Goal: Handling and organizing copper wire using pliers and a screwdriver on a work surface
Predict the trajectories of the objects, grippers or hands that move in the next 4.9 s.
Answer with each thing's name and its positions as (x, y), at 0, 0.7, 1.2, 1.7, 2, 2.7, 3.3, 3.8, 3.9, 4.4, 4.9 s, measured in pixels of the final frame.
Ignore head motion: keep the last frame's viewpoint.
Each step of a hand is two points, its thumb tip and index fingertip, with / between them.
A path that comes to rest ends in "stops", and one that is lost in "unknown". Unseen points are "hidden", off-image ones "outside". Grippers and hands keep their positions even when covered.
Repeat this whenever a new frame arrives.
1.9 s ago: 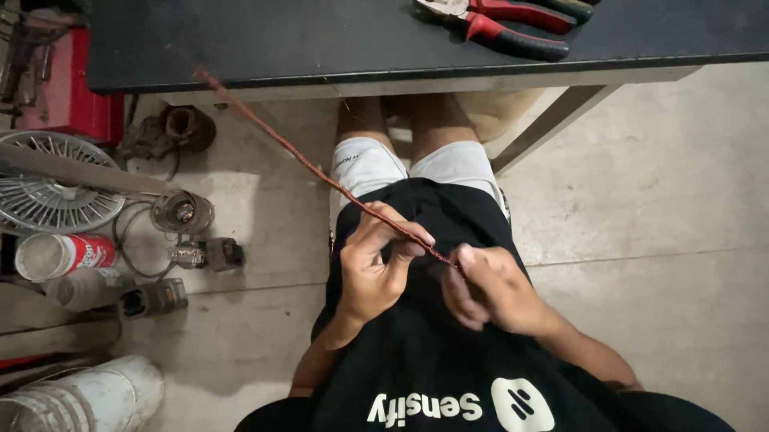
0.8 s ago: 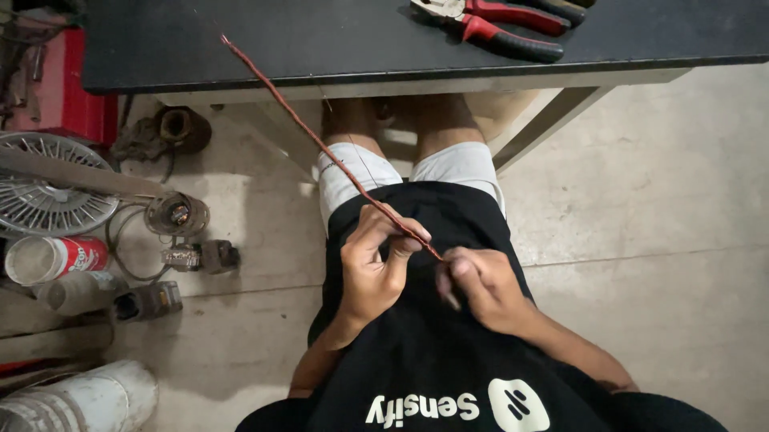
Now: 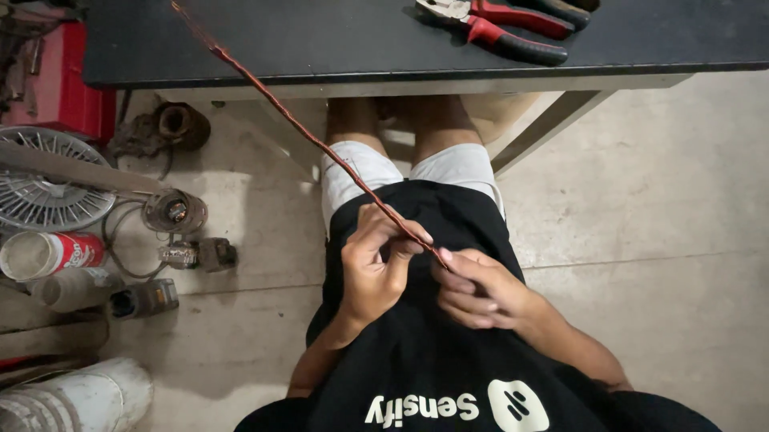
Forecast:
twisted copper wire bundle: (322, 146) (314, 183) (325, 154) (336, 150) (312, 178) (320, 153) (308, 185) (318, 162) (314, 160) (317, 176) (317, 163)
left hand: (426, 241)/(429, 240) (417, 239)/(423, 237) (421, 238)/(424, 236) (414, 226)/(418, 236) (411, 233)/(422, 230) (410, 228)/(415, 230) (406, 227)/(414, 228) (408, 223)/(414, 229) stops
right hand: (444, 250)/(474, 288) (459, 237)/(444, 281) (447, 246)/(481, 286) (450, 246)/(475, 291) (449, 237)/(472, 281) (456, 231)/(435, 258) (455, 244)/(434, 253) (452, 237)/(438, 268) (437, 263)/(430, 247) (458, 229)/(444, 274) (441, 232)/(462, 280)

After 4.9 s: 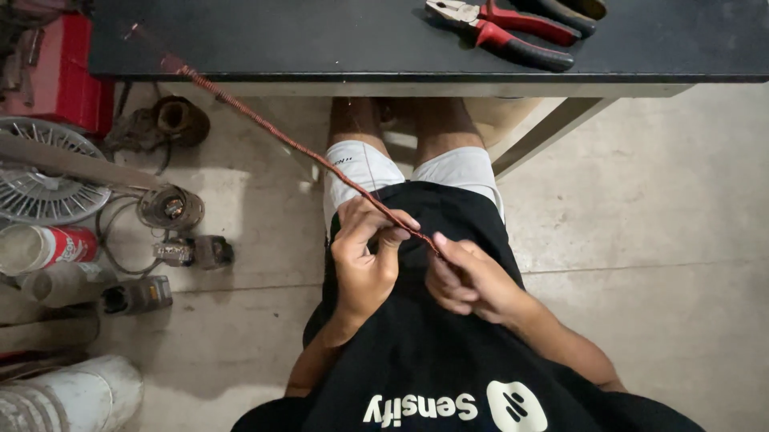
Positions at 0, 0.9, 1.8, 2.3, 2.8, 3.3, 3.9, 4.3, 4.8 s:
twisted copper wire bundle: (320, 160) (306, 180) (310, 181) (305, 166) (306, 180) (296, 169) (317, 143) (307, 168) (301, 175)
left hand: (412, 221)/(417, 230) (409, 225)/(417, 224) (406, 221)/(412, 221) (400, 217)/(408, 219) (400, 220)/(408, 219) (394, 211)/(403, 220) (392, 207)/(401, 218) (387, 204)/(398, 210) (387, 214)/(399, 219)
right hand: (441, 235)/(460, 283) (445, 248)/(432, 245) (451, 220)/(466, 270) (440, 227)/(465, 269) (445, 220)/(470, 261) (444, 224)/(443, 272) (438, 227)/(428, 272) (439, 236)/(423, 235) (436, 244)/(426, 259)

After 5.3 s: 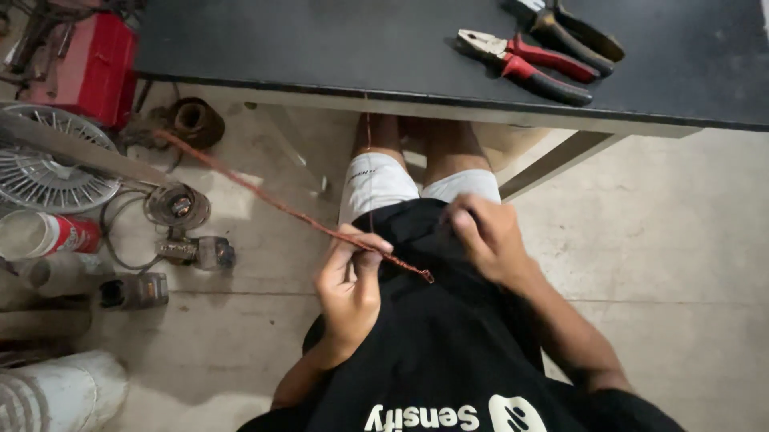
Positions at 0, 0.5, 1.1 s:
twisted copper wire bundle: (294, 212) (251, 235) (151, 245)
left hand: (380, 245)/(394, 250) (341, 273)/(341, 266) (234, 273)/(245, 284)
right hand: (457, 214)/(448, 215) outside outside

